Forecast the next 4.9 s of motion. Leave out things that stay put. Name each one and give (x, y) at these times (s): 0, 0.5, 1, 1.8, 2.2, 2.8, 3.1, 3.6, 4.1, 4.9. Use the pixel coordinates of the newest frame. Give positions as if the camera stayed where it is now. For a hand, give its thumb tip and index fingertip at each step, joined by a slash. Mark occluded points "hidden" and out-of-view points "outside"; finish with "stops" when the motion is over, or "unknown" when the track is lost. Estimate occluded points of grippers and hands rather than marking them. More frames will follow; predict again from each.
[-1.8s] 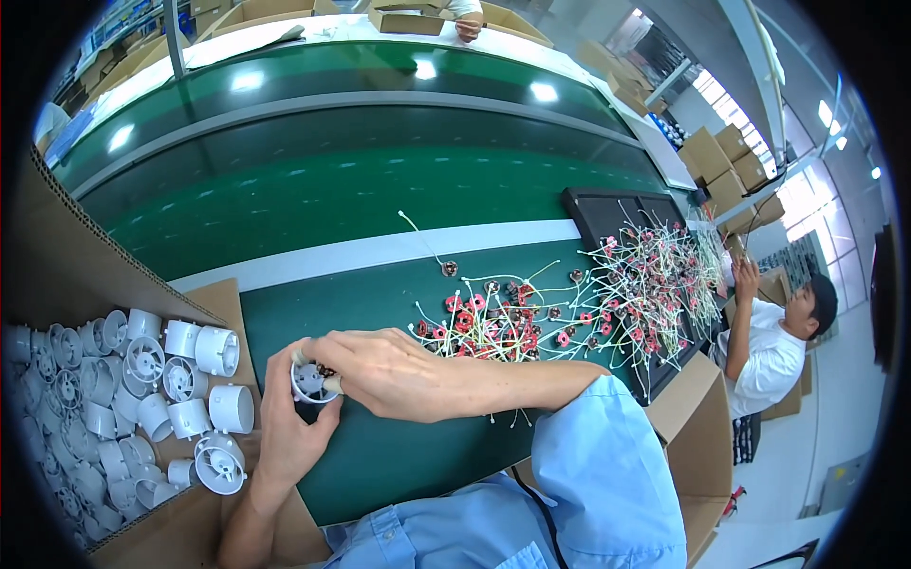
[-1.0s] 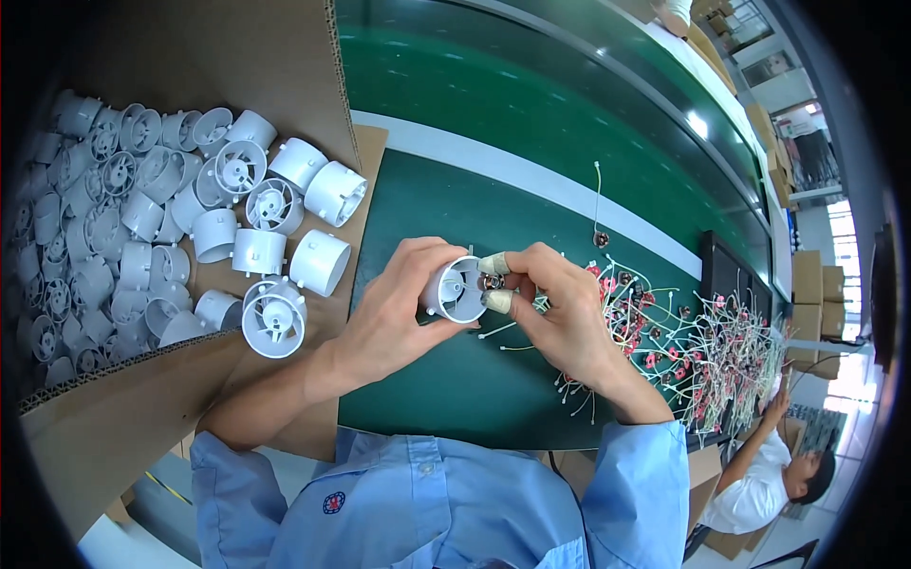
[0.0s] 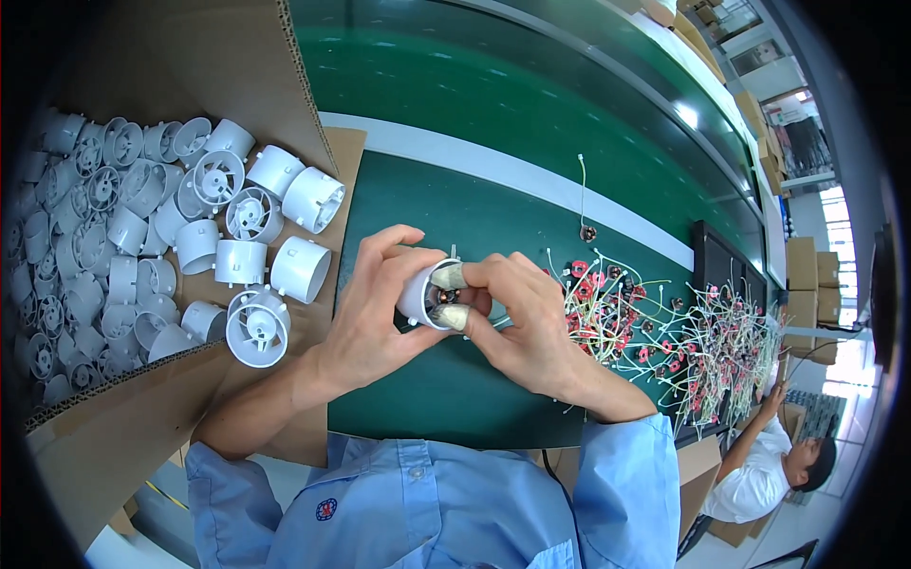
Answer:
white plastic fan housing: (431, 294) (432, 287) (433, 283) (510, 125) (454, 102) stops
small motor stator with wire: (446, 296) (437, 290) (429, 281) (513, 121) (456, 101) stops
white plastic fan housing: (313, 199) (313, 199) (313, 199) (325, 189) (360, 195) (445, 275) (427, 268) (427, 270) (421, 280) (426, 286)
small motor stator with wire: (588, 233) (588, 233) (588, 233) (588, 233) (588, 233) (606, 225) (593, 216) (575, 239) (527, 196) (464, 216)
left hand: (451, 318)/(446, 251) (442, 320)/(440, 250) (441, 310)/(429, 247) (349, 225)/(348, 157) (350, 228)/(382, 180) (438, 312)/(457, 272) (442, 304)/(430, 226) (432, 304)/(432, 229) (433, 319)/(435, 240) (421, 326)/(448, 258)
right hand: (460, 312)/(458, 283) (461, 298)/(447, 278) (448, 293)/(444, 270) (503, 123)/(509, 111) (594, 211)/(595, 195) (601, 242)/(605, 224) (591, 231)/(589, 197) (573, 251)/(559, 215) (530, 206)/(509, 169) (483, 222)/(447, 193)

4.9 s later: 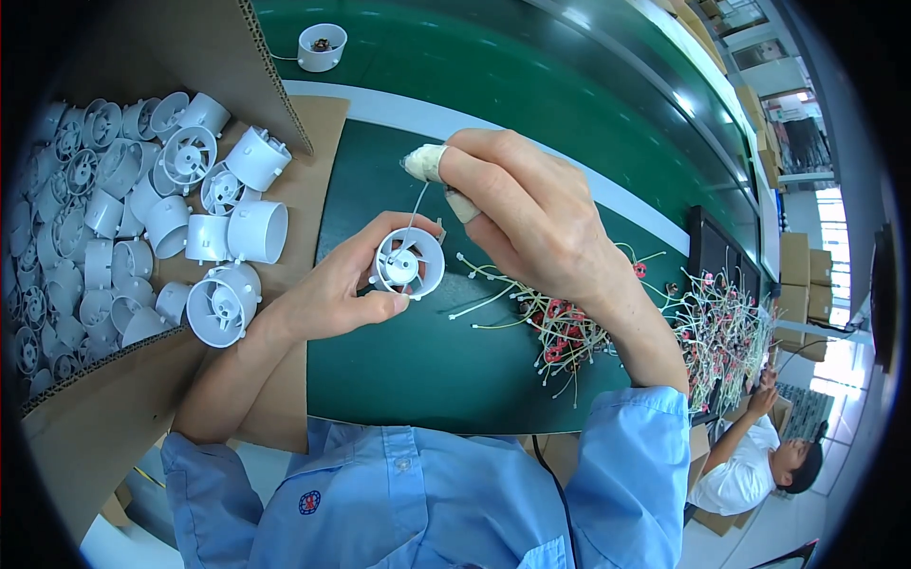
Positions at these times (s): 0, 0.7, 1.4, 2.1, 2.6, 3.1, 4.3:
white plastic fan housing: (408, 262) (399, 255) (391, 260) (399, 241) (394, 192) (243, 42) (243, 42)
small motor stator with wire: (450, 185) (428, 256) (387, 265) (399, 239) (396, 187) (238, 42) (238, 42)
white plastic fan housing: (258, 158) (258, 158) (258, 158) (258, 158) (258, 158) (261, 153) (443, 264)
left hand: (403, 304)/(433, 231) (425, 311)/(420, 208) (414, 292)/(425, 202) (414, 273)/(409, 197) (396, 248)/(379, 168) (251, 186)/(239, 136) (427, 294)/(461, 243)
right hand: (471, 192)/(431, 158) (456, 281)/(427, 253) (439, 277)/(420, 246) (429, 249)/(419, 219) (414, 200)/(413, 173) (565, 119)/(569, 112) (661, 232)/(665, 183)

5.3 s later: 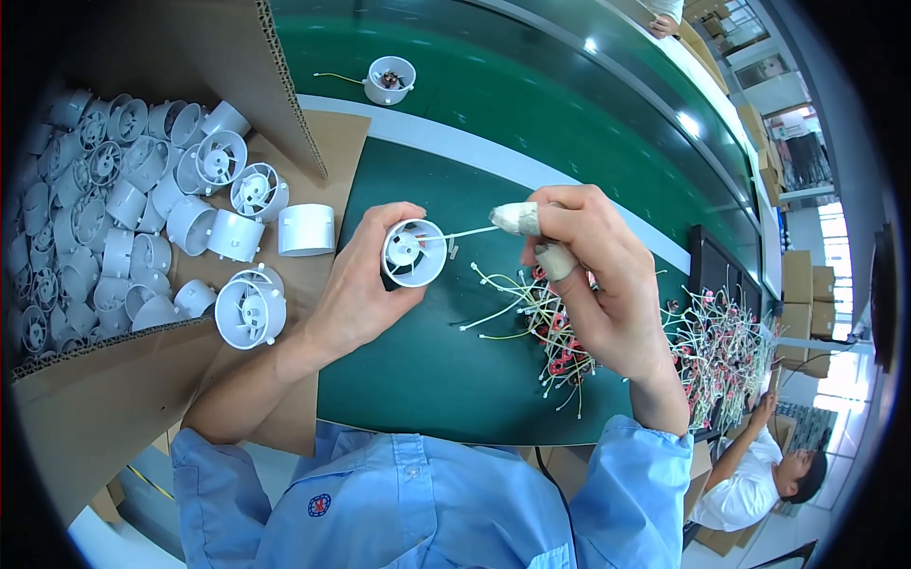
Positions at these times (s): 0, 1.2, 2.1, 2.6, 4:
white plastic fan housing: (414, 252) (417, 246) (424, 259) (425, 258) (508, 101)
small motor stator with wire: (542, 242) (461, 239) (425, 261) (426, 256) (509, 98)
white plastic fan housing: (306, 229) (306, 229) (306, 229) (306, 229) (448, 284)
left hand: (425, 278)/(419, 212) (432, 285)/(407, 209) (425, 291)/(431, 220) (429, 288)/(424, 222) (404, 269)/(421, 248)
right hand: (551, 248)/(521, 217) (469, 260)/(437, 210) (453, 277)/(439, 253) (445, 269)/(439, 247) (640, 257)/(643, 250)

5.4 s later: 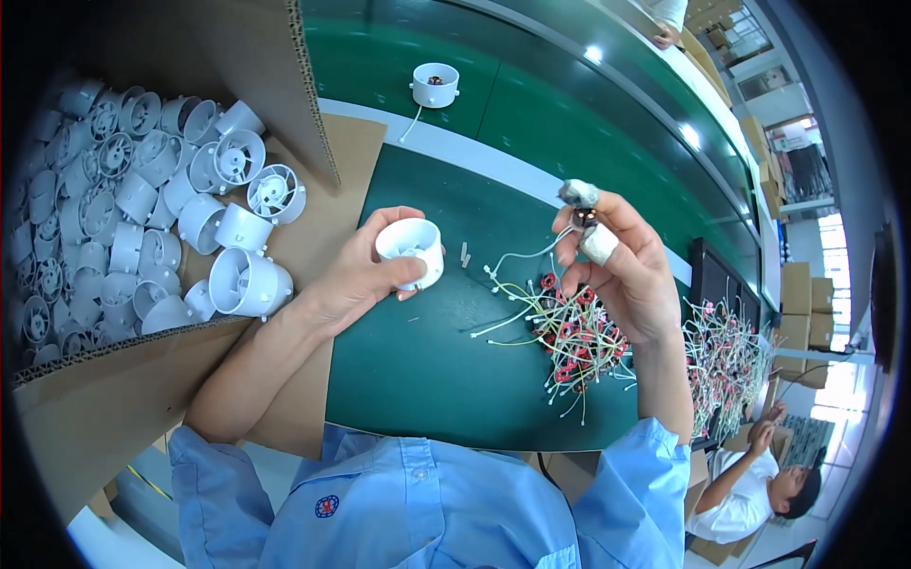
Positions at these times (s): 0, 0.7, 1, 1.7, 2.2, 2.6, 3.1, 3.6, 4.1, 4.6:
white plastic fan housing: (410, 253) (417, 259) (429, 268) (431, 283) (434, 289) (440, 274) (435, 271) (439, 279) (426, 268) (420, 248)
small motor stator with wire: (584, 218) (586, 255) (553, 295) (502, 282) (489, 291) (493, 240) (460, 267) (445, 281) (428, 269) (420, 248)
left hand: (416, 270)/(430, 217) (430, 295)/(432, 215) (425, 308)/(445, 235) (426, 327)/(452, 255) (439, 336)/(449, 259) (441, 314)/(450, 239) (447, 313)/(452, 226) (444, 309)/(451, 226) (433, 294)/(439, 226) (426, 273)/(431, 210)
right hand: (589, 231)/(563, 191) (590, 262)/(565, 225) (552, 301)/(537, 278) (520, 287)/(492, 272) (507, 296)/(474, 285) (504, 264)/(471, 231) (482, 282)/(460, 250) (469, 294)/(459, 267) (455, 270)/(444, 250) (433, 258)/(432, 239)

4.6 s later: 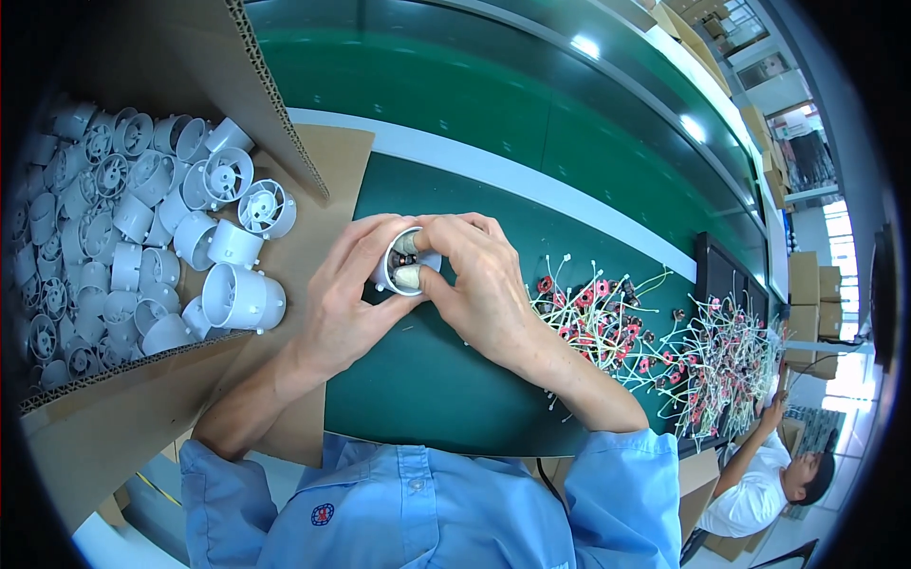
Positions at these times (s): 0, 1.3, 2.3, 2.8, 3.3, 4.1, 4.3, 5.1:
white plastic fan housing: (406, 260) (299, 86) stops
small motor stator with wire: (406, 260) (297, 83) stops
white plastic fan housing: (266, 208) (423, 256) (437, 292) (434, 316) (434, 307) (432, 291) (426, 293) (415, 264)
small motor stator with wire: hidden (624, 277) (589, 248) (529, 230) (482, 269) (434, 293) (430, 296) (416, 262)
left hand: (417, 283)/(417, 221) (428, 289)/(421, 211) (441, 333)/(456, 262) (426, 354)/(459, 287) (445, 363)/(459, 276) (437, 318)/(442, 248) (437, 318)/(438, 252) (429, 294)/(429, 231)
right hand: (424, 268)/(420, 249) (631, 285)/(630, 267) (593, 274)/(576, 205) (531, 262)/(509, 207) (482, 294)/(461, 256) (452, 311)/(442, 285) (456, 304)/(446, 282) (440, 284)/(441, 259)

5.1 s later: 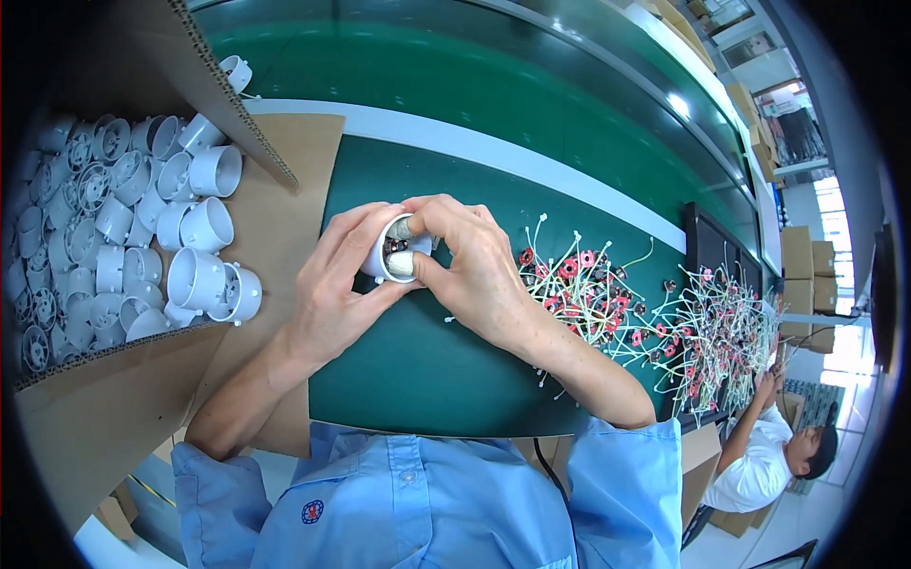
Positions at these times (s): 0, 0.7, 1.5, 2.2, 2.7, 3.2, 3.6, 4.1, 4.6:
white plastic fan housing: (397, 248) (373, 40) stops
small motor stator with wire: (397, 245) (375, 34) stops
white plastic fan housing: (195, 279) (192, 271) (406, 232) (389, 219) (379, 225) (374, 262) (386, 261) stops
small motor stator with wire: hidden hidden (644, 291) (605, 252) (665, 241) (579, 199) (489, 181) (480, 177) (480, 184)
left hand: (407, 273)/(401, 207) (237, 292)/(244, 252) (388, 236)/(399, 188) (398, 235)/(381, 172) (402, 250)/(375, 181) (404, 293)/(386, 220) (401, 301)/(400, 218) (401, 300)/(400, 220) (403, 299)/(398, 212)
right hand: (418, 262)/(417, 237) (551, 112)/(548, 89) (557, 292)/(565, 266) (615, 259)/(610, 244) (665, 253)/(660, 229) (613, 212)/(559, 173) (502, 174)/(482, 175) (477, 176)/(476, 178) (466, 198)/(477, 175)

